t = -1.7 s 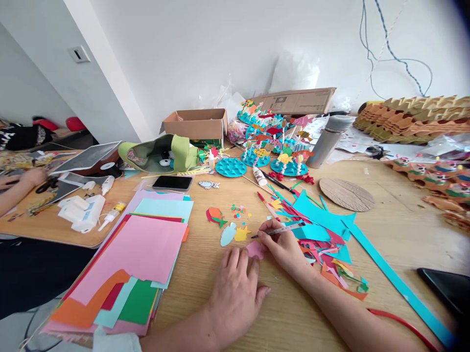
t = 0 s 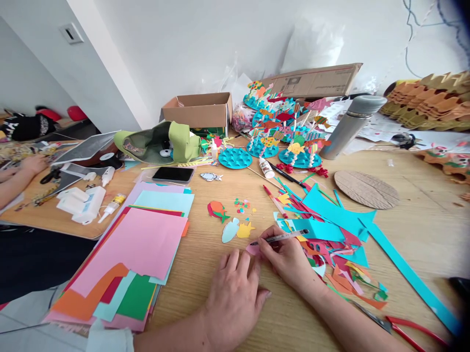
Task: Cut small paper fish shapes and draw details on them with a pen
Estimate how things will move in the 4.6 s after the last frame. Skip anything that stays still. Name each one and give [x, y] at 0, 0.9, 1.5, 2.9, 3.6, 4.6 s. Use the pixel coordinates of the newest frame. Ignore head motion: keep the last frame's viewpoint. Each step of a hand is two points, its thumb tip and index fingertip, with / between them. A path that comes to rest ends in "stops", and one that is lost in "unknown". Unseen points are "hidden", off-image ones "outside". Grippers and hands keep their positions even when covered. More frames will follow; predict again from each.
clear pen with black tip: [278, 238] [299, 234] [279, 238] [286, 235] [279, 237] [278, 236]
right hand: [258, 237]/[260, 244] [273, 226]/[278, 234] [259, 238]/[262, 244] [262, 232]/[267, 240] [259, 237]/[262, 243] [258, 236]/[262, 244]

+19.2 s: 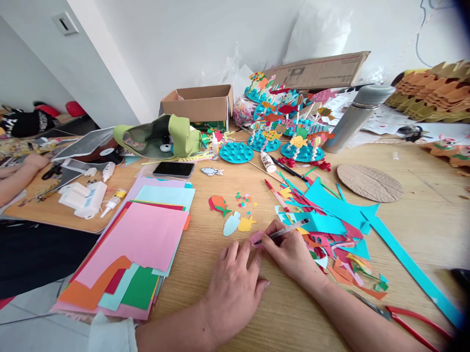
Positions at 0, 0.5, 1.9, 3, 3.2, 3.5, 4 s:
clear pen with black tip: [281, 233] [281, 233] [280, 233] [303, 234] [305, 233] [302, 233] [295, 227]
right hand: [261, 235]/[264, 242] [262, 236]/[264, 242] [261, 236]/[263, 243] [273, 226]/[278, 233] [274, 226]/[279, 234] [271, 227]/[277, 231] [269, 223]/[273, 227]

